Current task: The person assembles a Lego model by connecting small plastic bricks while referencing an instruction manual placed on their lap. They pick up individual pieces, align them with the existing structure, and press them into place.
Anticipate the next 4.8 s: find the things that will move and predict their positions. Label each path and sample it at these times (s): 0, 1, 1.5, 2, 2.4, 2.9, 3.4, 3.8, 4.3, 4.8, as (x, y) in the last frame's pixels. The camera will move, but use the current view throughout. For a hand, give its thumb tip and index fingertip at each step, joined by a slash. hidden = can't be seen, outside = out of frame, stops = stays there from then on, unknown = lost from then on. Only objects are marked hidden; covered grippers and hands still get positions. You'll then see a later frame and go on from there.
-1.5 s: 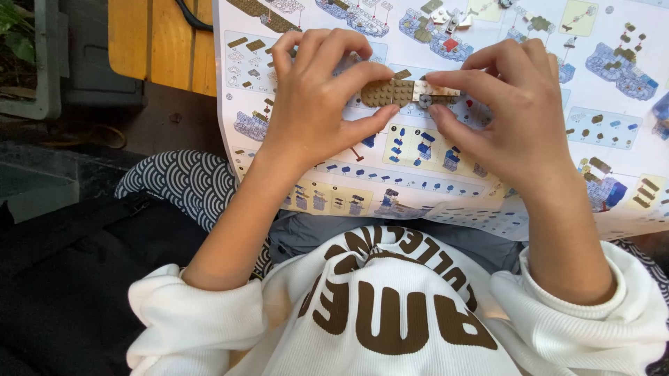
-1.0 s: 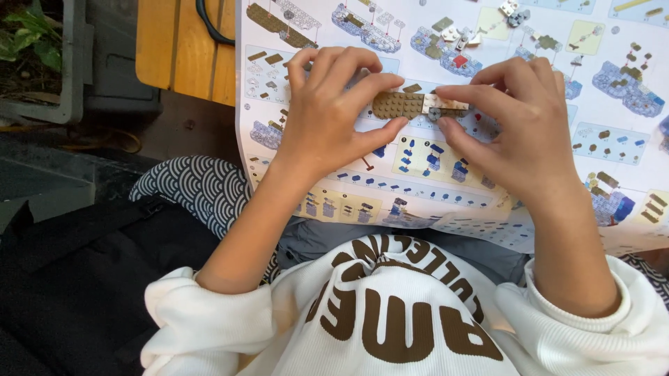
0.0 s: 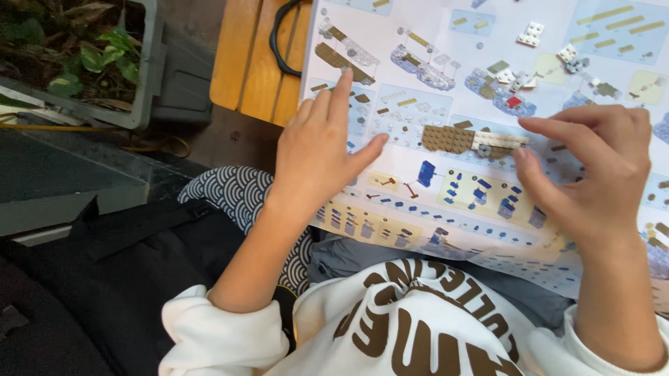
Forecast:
left hand: (385, 134)/(348, 70) (381, 134)/(339, 69) (382, 132)/(341, 67) (382, 137)/(339, 71) (381, 138)/(338, 74) (380, 137)/(339, 73) (381, 136)/(334, 50) (382, 137)/(341, 49) stops

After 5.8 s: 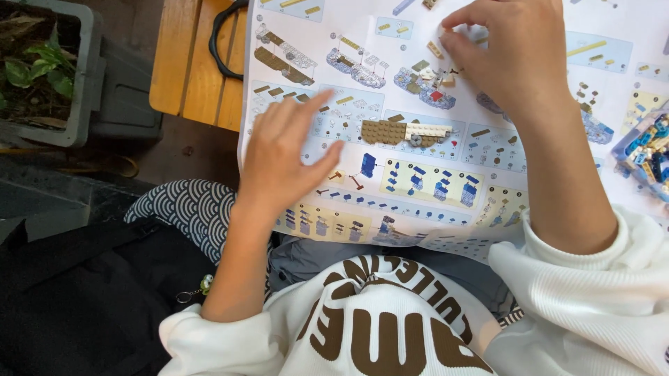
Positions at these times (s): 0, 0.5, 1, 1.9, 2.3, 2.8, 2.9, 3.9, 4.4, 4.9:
small white Lego plate: (442, 30) (452, 79) (420, 114) (442, 120) stops
left hand: (341, 141)/(334, 91) (366, 143)/(370, 114) (367, 145)/(368, 108) (353, 160)/(341, 141) (337, 170)/(326, 172) (339, 167)/(324, 172) (339, 167)/(324, 172) (343, 167)/(330, 168) stops
right hand: (447, 29)/(447, 24) (453, 82)/(456, 74) (421, 113)/(421, 105) (444, 121)/(445, 110) (446, 121)/(444, 112) stops

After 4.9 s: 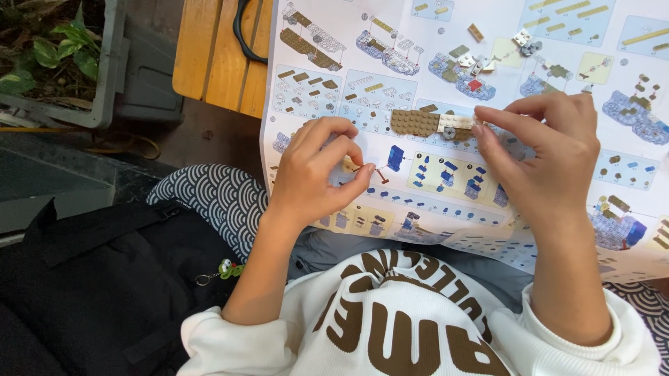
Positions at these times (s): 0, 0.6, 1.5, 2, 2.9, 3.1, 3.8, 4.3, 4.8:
small white Lego plate: (476, 118) (473, 120) (495, 123) (495, 121) (431, 118) (430, 119) hidden hidden hidden
left hand: (368, 162)/(355, 163) (367, 162)/(353, 165) (370, 160)/(357, 161) (372, 159)/(359, 160) (378, 152)/(367, 147) (379, 153)/(368, 146) (434, 124)/(438, 108) (436, 117)/(436, 117) (438, 119)/(433, 121)
right hand: (478, 118)/(481, 110) (477, 120)/(477, 115) (500, 121)/(503, 114) (501, 121)/(504, 112) (435, 117)/(433, 114) (434, 118)/(432, 113) (468, 127)/(469, 113) stops

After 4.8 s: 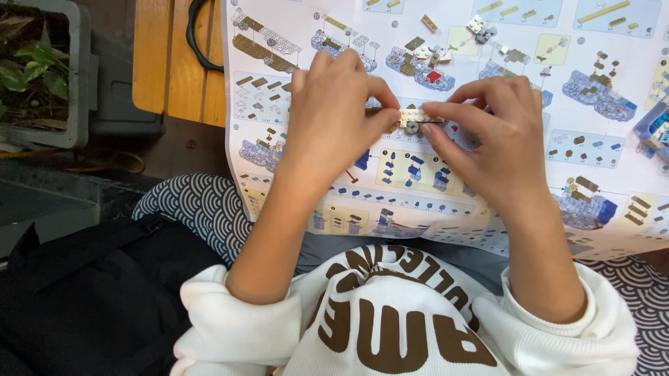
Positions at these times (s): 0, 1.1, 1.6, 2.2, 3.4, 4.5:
brown and white Lego assembly: (407, 119) (405, 125) (406, 126) (404, 124) (353, 195) (466, 117)
left hand: (399, 112)/(394, 114) (389, 107)/(388, 85) (363, 122)/(381, 145) (393, 135)/(393, 124) (331, 74)/(325, 72) (335, 83)/(338, 70)
right hand: (426, 119)/(426, 108) (425, 119)/(422, 110) (425, 119)/(421, 110) (422, 122)/(423, 107) (370, 182)/(374, 169) outside

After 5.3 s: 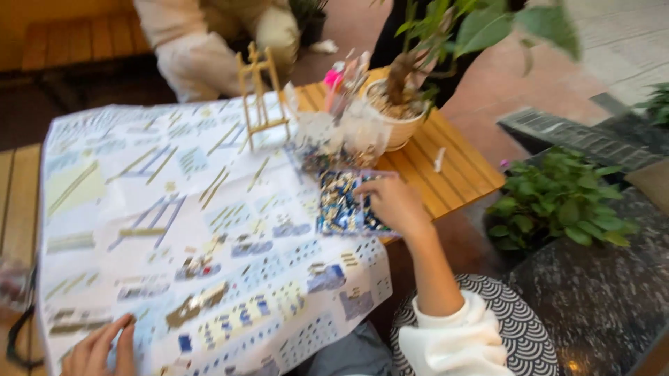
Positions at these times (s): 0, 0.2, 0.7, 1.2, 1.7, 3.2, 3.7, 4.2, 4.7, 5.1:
brown and white Lego assembly: (198, 305) (198, 305) (198, 305) (198, 305) (178, 308) (178, 322) (182, 323) (174, 326) (172, 326) (170, 331)
left hand: (127, 323)/(123, 317) (134, 310)/(133, 299) (160, 307)/(151, 295) (187, 289)/(176, 270) (173, 311)/(164, 293) (168, 323)/(171, 310) (180, 328)/(155, 316) (178, 322)/(173, 326) (169, 331)/(164, 324) (165, 338)/(159, 324)
right hand: (379, 196)/(353, 197) (340, 205)/(322, 194) (215, 279)/(203, 259) (226, 272)/(213, 263) (202, 290)/(195, 281) (197, 317)/(189, 312) (196, 317)/(188, 314) (180, 322)/(177, 315) (185, 317)/(181, 314) (179, 320)/(181, 318)

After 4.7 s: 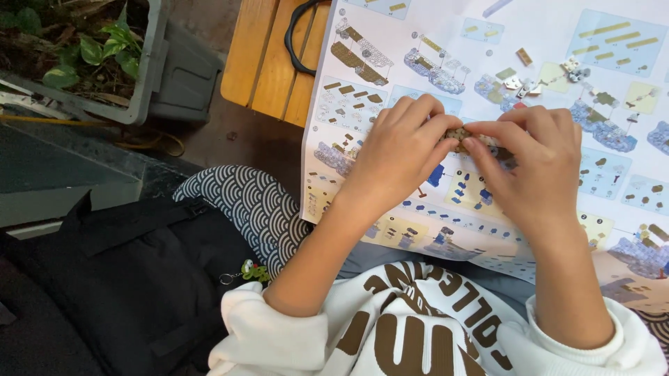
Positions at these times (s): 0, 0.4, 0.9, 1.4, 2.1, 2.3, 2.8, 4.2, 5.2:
brown and white Lego assembly: (463, 139) (461, 144) (467, 145) (473, 146) (469, 143) (462, 143) (474, 146) (537, 188) (521, 162)
left hand: (455, 140)/(456, 127) (444, 144)/(455, 125) (445, 144)/(450, 143) (445, 149)/(457, 126) (452, 172)/(457, 134) (444, 162)/(449, 138) (443, 146)/(449, 123) (508, 183)/(505, 175) (485, 168)/(496, 137)
right hand: (471, 134)/(472, 128) (466, 134)/(471, 133) (469, 149)/(468, 153) (488, 154)/(490, 124) (469, 143)/(475, 144) (465, 142)/(471, 145) (461, 147)/(471, 125) (515, 175)/(525, 177) (513, 150)/(518, 143)

